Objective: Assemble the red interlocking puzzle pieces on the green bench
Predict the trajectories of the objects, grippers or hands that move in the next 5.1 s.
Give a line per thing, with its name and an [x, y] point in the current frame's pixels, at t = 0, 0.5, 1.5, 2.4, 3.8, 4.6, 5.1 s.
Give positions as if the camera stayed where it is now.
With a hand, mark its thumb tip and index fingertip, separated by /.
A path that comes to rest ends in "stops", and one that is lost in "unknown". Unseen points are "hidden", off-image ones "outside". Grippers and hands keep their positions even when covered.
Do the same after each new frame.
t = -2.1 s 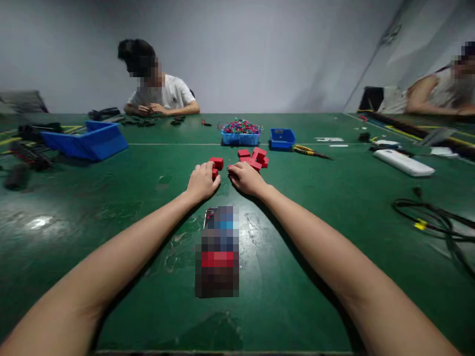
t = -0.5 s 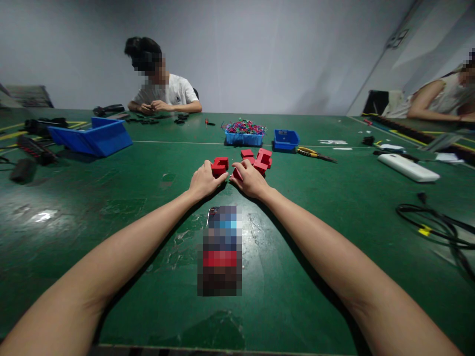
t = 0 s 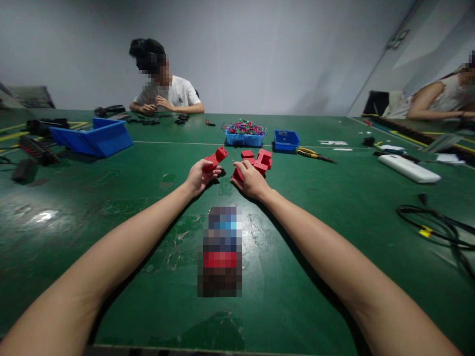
red U-shaped puzzle block: [215, 159] [211, 159] [211, 169] [215, 168] stops
left hand: [211, 163]/[215, 162] [198, 151]/[211, 160] [211, 163]/[218, 164] [215, 162]/[222, 165] [220, 165]/[226, 168] stops
right hand: [233, 180]/[232, 165] [232, 180]/[233, 163] [233, 182]/[231, 167] [231, 175]/[233, 161] [243, 161]/[242, 168] [240, 164]/[240, 169] [237, 172]/[242, 164]

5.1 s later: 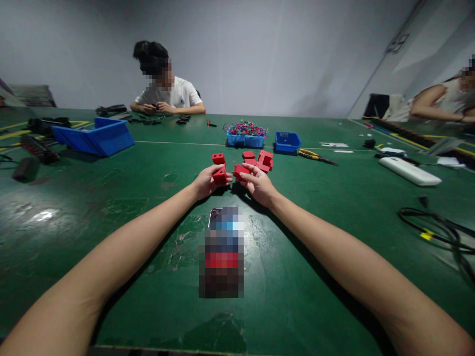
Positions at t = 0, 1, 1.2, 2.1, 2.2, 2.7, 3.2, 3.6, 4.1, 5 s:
left hand: [223, 166]/[227, 169] [223, 166]/[227, 169] [223, 166]/[227, 170] [222, 166]/[227, 170] [223, 166]/[227, 170] [223, 165]/[227, 169] [224, 166]/[227, 169] [224, 166]/[227, 170] [224, 167]/[227, 169] [231, 175]/[229, 170]

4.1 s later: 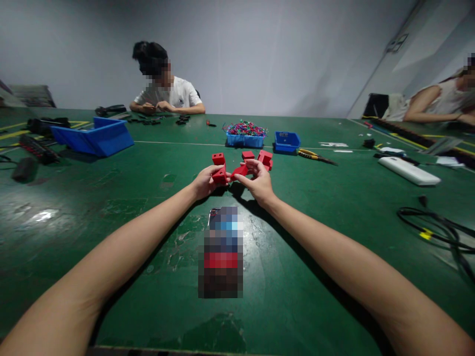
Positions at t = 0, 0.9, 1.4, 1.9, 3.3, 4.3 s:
left hand: [223, 167]/[226, 169] [230, 175]/[229, 170] [229, 178]/[227, 168] [228, 179]/[229, 167] [229, 174]/[234, 169] [225, 170]/[225, 162]
right hand: [234, 174]/[245, 163] [235, 173]/[243, 167] [235, 174]/[246, 162] [234, 181]/[240, 164] [236, 183]/[235, 162] [236, 187]/[231, 166]

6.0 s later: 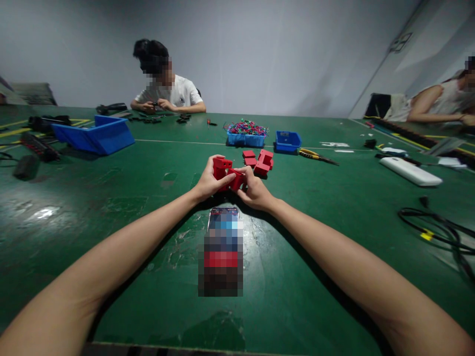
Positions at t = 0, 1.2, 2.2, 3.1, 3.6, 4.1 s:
left hand: [235, 177]/[224, 159] [232, 171]/[228, 164] [234, 176]/[234, 172] [223, 162]/[226, 165] [231, 169]/[225, 161] [233, 172]/[227, 162]
right hand: [237, 190]/[234, 173] [233, 188]/[231, 171] [231, 188]/[232, 174] [231, 183]/[233, 160] stops

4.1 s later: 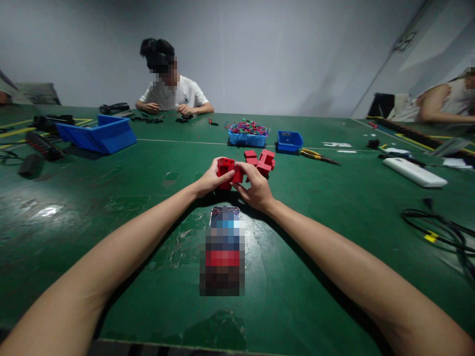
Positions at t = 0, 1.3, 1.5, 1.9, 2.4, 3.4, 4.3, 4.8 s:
left hand: [235, 172]/[228, 161] [236, 173]/[229, 164] [236, 172]/[230, 164] [233, 169]/[229, 164] [228, 173]/[229, 163] [235, 175]/[231, 164] [241, 176]/[223, 156] [243, 179]/[224, 155]

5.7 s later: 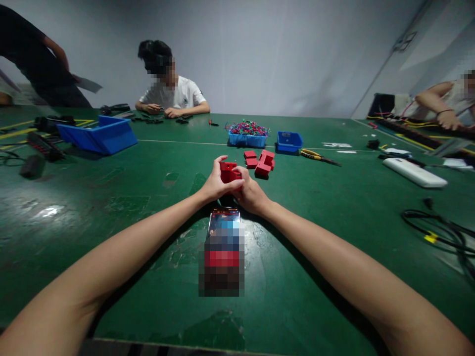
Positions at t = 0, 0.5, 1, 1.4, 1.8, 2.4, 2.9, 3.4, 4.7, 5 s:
left hand: [242, 183]/[228, 158] [241, 183]/[228, 162] [241, 184]/[227, 164] [241, 184]/[227, 164] [240, 183]/[225, 164] [240, 183]/[226, 164] [240, 180]/[229, 160] [238, 180]/[231, 165] stops
right hand: [230, 188]/[231, 171] [230, 190]/[231, 172] [229, 188]/[229, 173] [228, 188]/[230, 172] [227, 189]/[230, 172] [227, 189]/[230, 173] [229, 186]/[232, 168] [229, 190]/[228, 171] [229, 189]/[230, 170] [266, 157]/[267, 149]

